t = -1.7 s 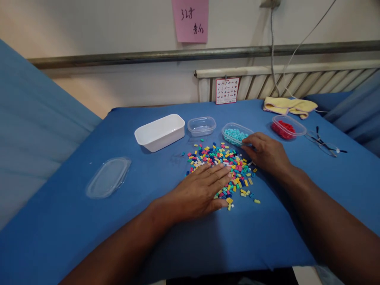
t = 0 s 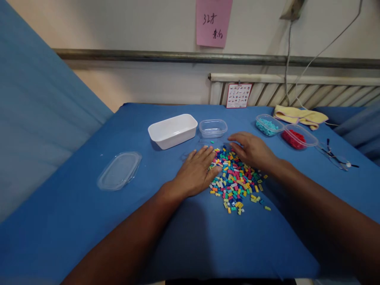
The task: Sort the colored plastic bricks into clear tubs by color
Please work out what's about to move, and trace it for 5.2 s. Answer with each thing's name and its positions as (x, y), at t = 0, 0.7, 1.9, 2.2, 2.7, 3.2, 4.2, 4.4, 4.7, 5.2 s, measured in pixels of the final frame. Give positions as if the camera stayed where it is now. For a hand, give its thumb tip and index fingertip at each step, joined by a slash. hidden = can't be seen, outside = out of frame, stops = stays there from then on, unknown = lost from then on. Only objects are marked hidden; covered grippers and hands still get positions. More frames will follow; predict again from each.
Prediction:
clear tub for pink bricks: (213, 128) (248, 138) (253, 141) stops
pile of mixed colored bricks: (235, 179) (229, 176) (235, 170) (236, 171) (228, 170) (236, 172) (230, 174) stops
left hand: (221, 169)/(217, 153) (203, 146)/(206, 150) (242, 214)/(244, 183) (232, 202)/(240, 198) (246, 228)/(247, 228) (216, 173)/(218, 170) (204, 156)/(209, 155) (206, 157)/(210, 155) (207, 158)/(212, 157) (209, 160)/(213, 158)
right hand: (231, 144)/(226, 141) (255, 147)/(255, 146) (260, 169)/(248, 161) (263, 173)/(257, 164) (265, 205)/(256, 189) (258, 175)/(254, 176) (250, 177)/(247, 178) (250, 178)/(244, 178) (252, 179)/(250, 180) (253, 179)/(250, 181)

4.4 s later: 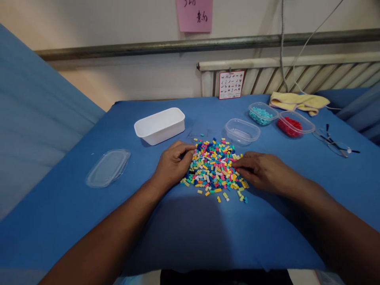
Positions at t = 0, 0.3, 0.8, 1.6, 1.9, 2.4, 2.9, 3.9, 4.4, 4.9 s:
small pink brick: hidden hidden hidden (221, 167) (221, 166) (219, 167) (219, 170) (245, 138) stops
left hand: (193, 152)/(197, 150) (194, 153)/(199, 151) (195, 154)/(200, 152) (222, 174)/(220, 167) (222, 173)/(224, 172) (220, 173)/(224, 164) (222, 179)/(221, 176) (184, 140)/(186, 142) (187, 141)/(189, 143) (191, 151)/(195, 149)
right hand: (240, 171)/(234, 171) (241, 172)/(239, 173) (242, 172)/(238, 174) (224, 168)/(225, 167) (220, 168)/(222, 166) (219, 168)/(222, 167) (220, 171)/(221, 170) (247, 122)/(241, 121) (224, 145)/(221, 147) (226, 146)/(221, 147)

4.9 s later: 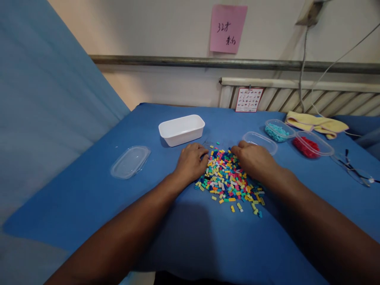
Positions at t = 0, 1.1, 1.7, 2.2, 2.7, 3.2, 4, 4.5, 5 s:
small pink brick: hidden (230, 170) (233, 172) (232, 166) (231, 170) (234, 170) (233, 170) (253, 153) hidden
left hand: (207, 155)/(210, 154) (233, 174)/(230, 173) (235, 173)/(229, 176) (236, 179)/(230, 174) (231, 175)/(238, 167) (238, 177)/(233, 175) (234, 175)/(230, 173) (221, 165)/(224, 160) (203, 156)/(206, 157)
right hand: (242, 155)/(235, 156) (230, 173)/(228, 172) (232, 176)/(226, 168) (232, 166)/(229, 164) (232, 167)/(231, 165) (234, 170)/(233, 167) (233, 171)/(230, 166) (250, 154)/(250, 149) (270, 143)/(266, 138)

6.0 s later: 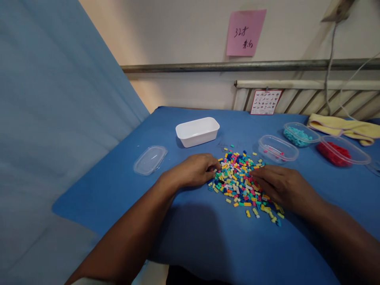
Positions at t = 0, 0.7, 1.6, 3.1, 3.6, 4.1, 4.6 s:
small pink brick: hidden hidden (248, 172) (245, 173) (250, 171) (287, 144) hidden
left hand: (214, 175)/(220, 174) (211, 163)/(216, 163) (251, 172)/(246, 172) (246, 172)/(245, 168) (247, 174)/(248, 170) (221, 173)/(226, 173) (216, 170)/(220, 172)
right hand: (256, 182)/(250, 179) (256, 185)/(249, 181) (249, 177)/(245, 174) (244, 176)/(244, 176) (248, 172)/(247, 172) (289, 148)/(287, 144) (290, 149)/(285, 143)

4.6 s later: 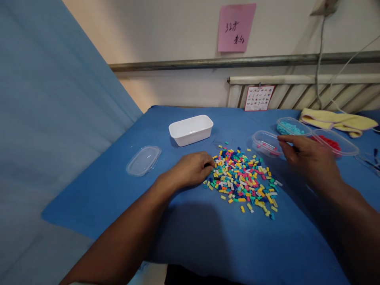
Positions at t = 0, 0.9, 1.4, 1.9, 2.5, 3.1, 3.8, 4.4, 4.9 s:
left hand: (210, 169)/(215, 170) (218, 175)/(223, 179) (217, 181)/(215, 189) unknown
right hand: (282, 144)/(278, 138) (253, 173)/(246, 171) (249, 178)/(242, 175) (248, 179)/(243, 176) (249, 181)/(243, 177) (239, 180)/(235, 163) (244, 176)/(240, 174) (280, 142)/(277, 139) (250, 188)/(247, 191)

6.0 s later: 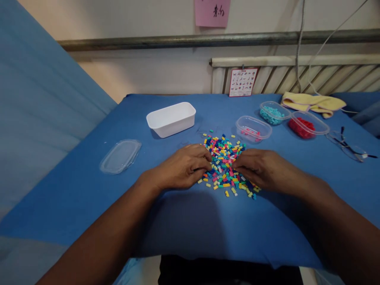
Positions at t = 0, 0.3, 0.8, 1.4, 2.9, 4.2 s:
left hand: (206, 171)/(212, 175) (203, 163)/(206, 165) (206, 174)/(211, 179) (208, 180)/(210, 184) (216, 178)/(215, 181) (211, 169)/(215, 171)
right hand: (238, 172)/(234, 175) (233, 175)/(229, 175) (232, 176)/(229, 178) (234, 176)/(234, 182) (266, 127)/(265, 124) (224, 175)/(222, 179)

